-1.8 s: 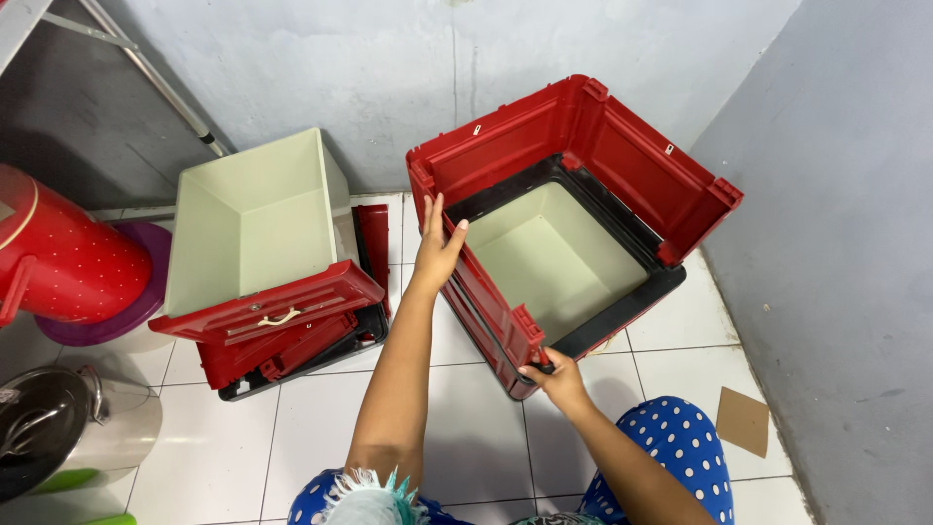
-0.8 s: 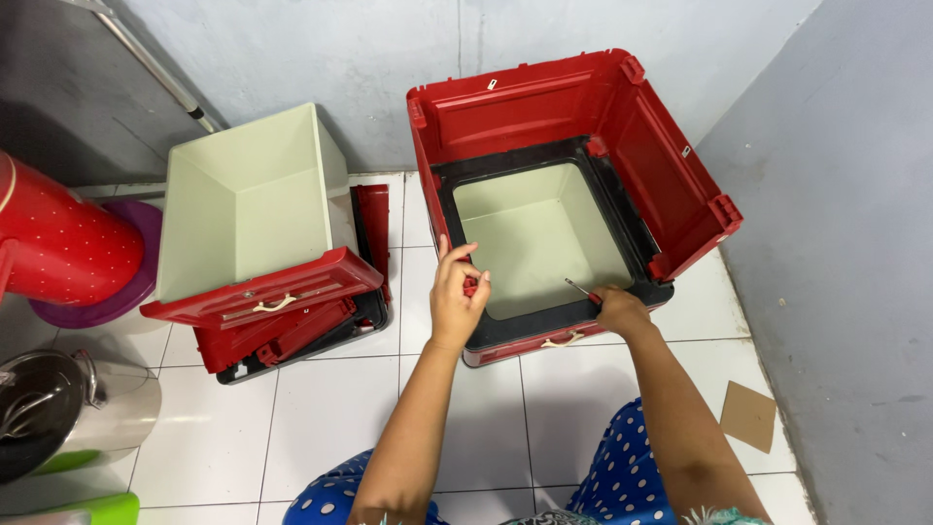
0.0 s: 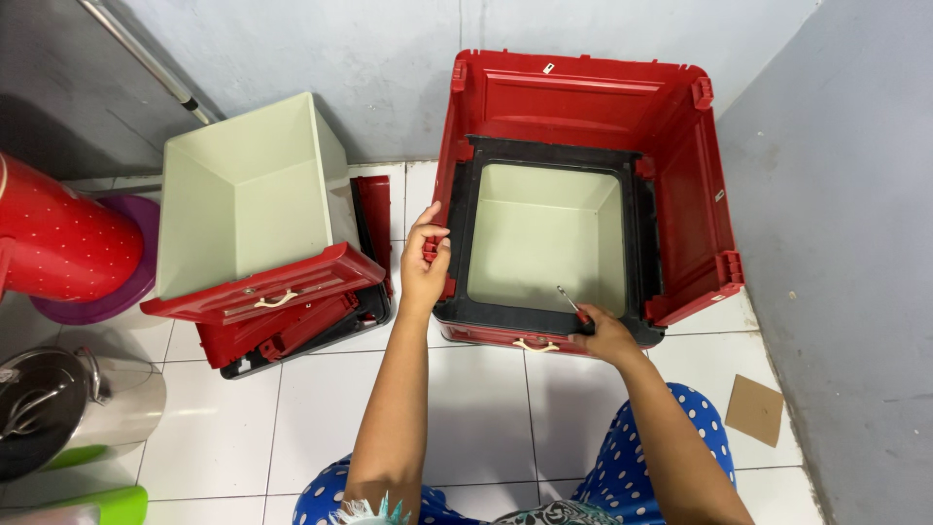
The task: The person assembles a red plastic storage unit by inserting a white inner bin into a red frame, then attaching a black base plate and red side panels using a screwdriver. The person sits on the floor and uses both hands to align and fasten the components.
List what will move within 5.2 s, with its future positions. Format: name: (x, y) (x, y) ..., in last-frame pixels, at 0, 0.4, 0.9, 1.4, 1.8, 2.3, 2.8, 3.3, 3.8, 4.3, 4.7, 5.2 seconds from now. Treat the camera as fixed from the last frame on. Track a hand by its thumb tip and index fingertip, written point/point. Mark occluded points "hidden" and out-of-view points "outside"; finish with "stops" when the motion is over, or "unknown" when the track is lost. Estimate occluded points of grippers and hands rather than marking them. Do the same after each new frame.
red plastic cabinet with black frame: (576, 204) (578, 204) (577, 197) (579, 194) (571, 200) (570, 202) (561, 197) stops
screwdriver with red and black handle: (577, 311) (562, 316) (543, 323) (523, 330) (536, 328) (471, 315) (456, 301) (451, 312) (440, 304) (429, 298) (434, 289) (438, 296)
left hand: (446, 243)/(446, 236) (448, 246)/(446, 241) (448, 246)/(446, 241) (446, 241)/(445, 237) (446, 250)/(442, 234) (435, 313)/(436, 301) (435, 310)/(431, 305) stops
right hand: (570, 335)/(578, 304) (483, 315)/(470, 292) (473, 317)/(458, 293) (531, 345)/(522, 315) (544, 346)/(530, 320) (481, 328)/(472, 317) (462, 302)/(462, 293) (471, 322)/(459, 303) (453, 304)/(448, 291) (437, 306)/(429, 283) (434, 295)/(445, 283) (450, 281)/(454, 268)

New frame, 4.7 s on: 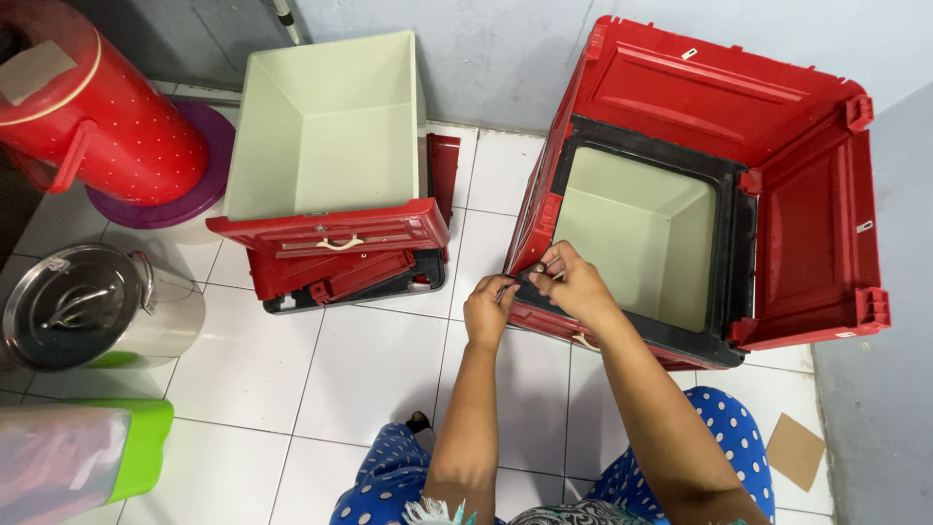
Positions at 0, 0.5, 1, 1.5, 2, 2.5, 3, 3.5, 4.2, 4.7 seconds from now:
screwdriver with red and black handle: (534, 271) (529, 279) (523, 287) (527, 283) (520, 283) (522, 283) stops
right hand: (533, 277)/(546, 268) (549, 266)/(552, 254) (533, 292)/(532, 275) (527, 288)/(532, 269) (526, 295)/(527, 274) (524, 295)/(522, 277) (524, 292)/(527, 271) (532, 293)/(523, 270) (536, 291)/(529, 273) (538, 296)/(527, 269)

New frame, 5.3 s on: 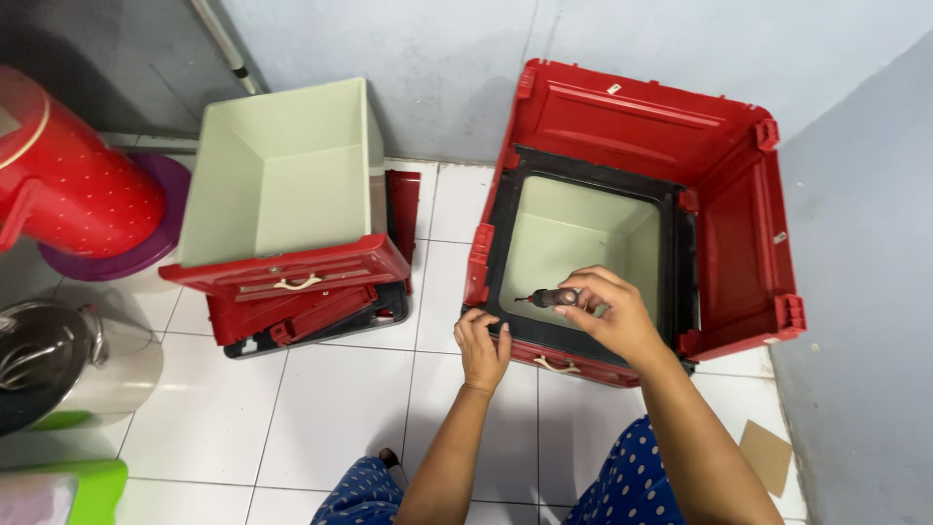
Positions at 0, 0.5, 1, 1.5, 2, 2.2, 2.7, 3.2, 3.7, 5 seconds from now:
red plastic cabinet with black frame: (620, 226) (598, 237) (580, 226) (579, 226) (580, 224) (579, 224) (577, 218) (573, 213) (571, 205) (576, 215)
screwdriver with red and black handle: (550, 298) (711, 375) (740, 384) (716, 384) (715, 384) (718, 381) (722, 384) (715, 382) (713, 385) (712, 389)
left hand: (505, 326)/(494, 316) (629, 392)/(628, 340) (623, 388)/(623, 352) stops
right hand: (559, 310)/(561, 289) (708, 383)/(715, 356) (754, 393)/(762, 373) (706, 388)/(721, 374) (705, 391)/(720, 380) (713, 394)/(717, 373) (711, 390)/(719, 373) (703, 391)/(717, 378) (698, 396)/(710, 381) (701, 397)/(708, 379)

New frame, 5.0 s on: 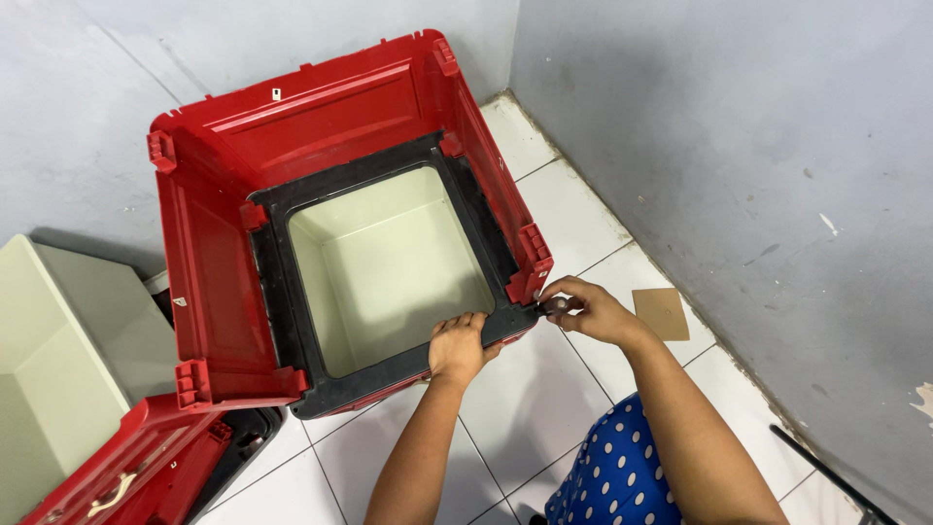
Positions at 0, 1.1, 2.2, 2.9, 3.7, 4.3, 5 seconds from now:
red plastic cabinet with black frame: (354, 230) (363, 231) (368, 233) (376, 232) (401, 250) stops
white drawer bin with red front: (73, 386) (73, 386) (73, 386) (73, 386) (73, 386) (73, 386) (77, 406)
screwdriver with red and black handle: (554, 306) (555, 303) (562, 299) (562, 295) (446, 309) (225, 405) (105, 438)
left hand: (498, 346)/(481, 317) (501, 346)/(484, 318) (504, 346)/(487, 318) (506, 344)/(489, 317) (429, 358)/(413, 315) (217, 451)/(168, 427) (159, 494)/(109, 472)
right hand: (549, 320)/(546, 300) (545, 319)/(536, 305) (552, 316)/(552, 298) (552, 309)/(557, 290) (439, 324)/(435, 303) (259, 435)/(234, 414) (171, 456)/(129, 442)

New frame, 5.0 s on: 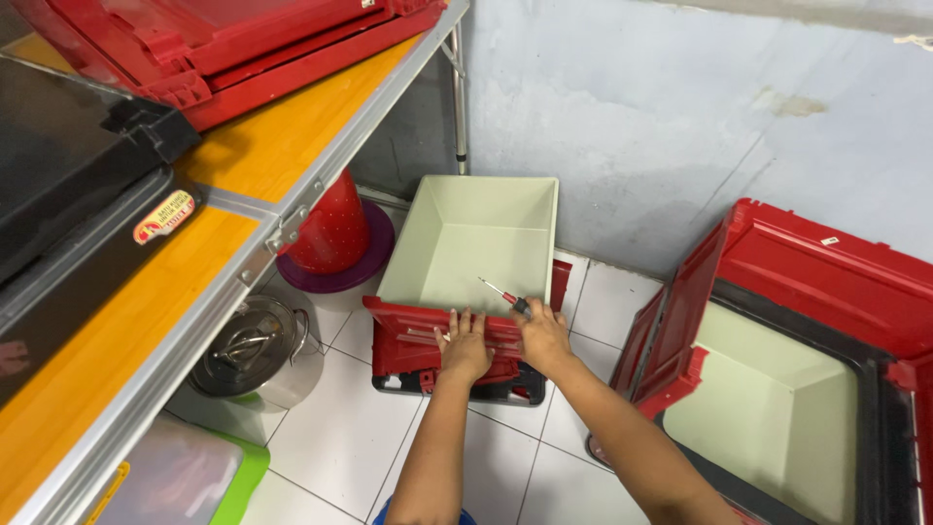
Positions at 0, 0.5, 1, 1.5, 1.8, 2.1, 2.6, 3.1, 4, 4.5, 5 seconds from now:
white drawer bin with red front: (471, 255) (482, 278) (493, 294) (500, 283) (510, 253) (537, 221) (639, 194) (878, 245) (896, 372) (803, 385) (783, 388)
screwdriver with red and black handle: (509, 298) (507, 330) (602, 305) (603, 316) (621, 301) (664, 295) (771, 333) outside outside outside outside
left hand: (490, 355)/(480, 313) (473, 350)/(471, 310) (420, 323)/(394, 303) (413, 300)/(396, 273) (408, 268)/(394, 244) (431, 228)/(427, 208) (540, 128)/(543, 111) (756, 165)/(757, 122) (814, 367)/(814, 307) (714, 369)/(744, 323) (698, 375)/(732, 339)
right hand: (522, 345)/(515, 312) (517, 360)/(517, 347) (561, 334)/(586, 306) (575, 346)/(586, 318) (578, 339)/(597, 301) (610, 332)/(639, 295) (693, 347)/(726, 314) outside outside outside outside

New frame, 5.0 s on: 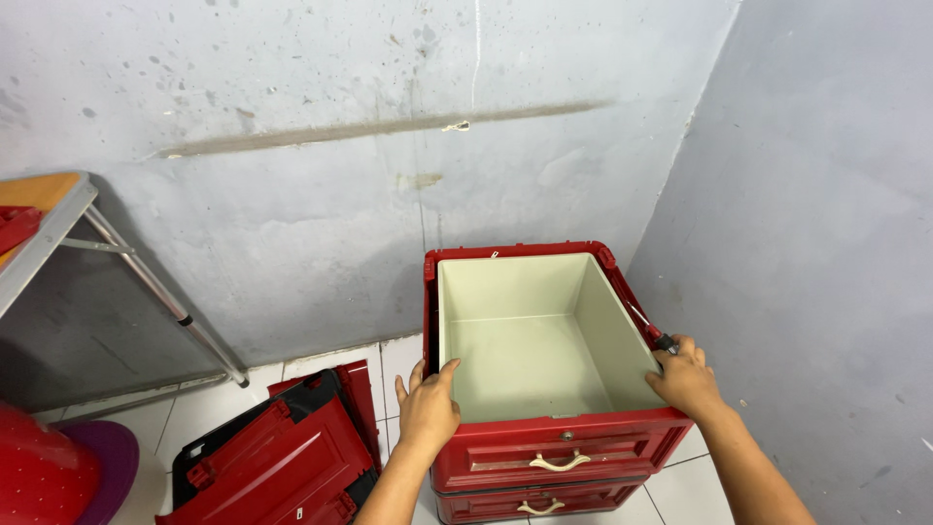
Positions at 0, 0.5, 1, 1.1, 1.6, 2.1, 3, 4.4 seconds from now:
screwdriver with red and black handle: (656, 334) (625, 375) (630, 382) (628, 382) (615, 390) (614, 390) (614, 388) (683, 423)
left hand: (444, 408)/(454, 362) (475, 434)/(461, 371) (451, 470)/(473, 386) (446, 465)/(468, 400) (465, 444)/(484, 426) (464, 436)/(484, 423) (466, 431)/(482, 426) (458, 445)/(414, 388)
right hand: (650, 376)/(655, 356) (631, 443)/(625, 401) (638, 442)/(635, 413) (639, 443)/(631, 414) (636, 440)/(622, 406) (629, 439)/(621, 409) (629, 435)/(620, 407) (656, 430)/(660, 408)

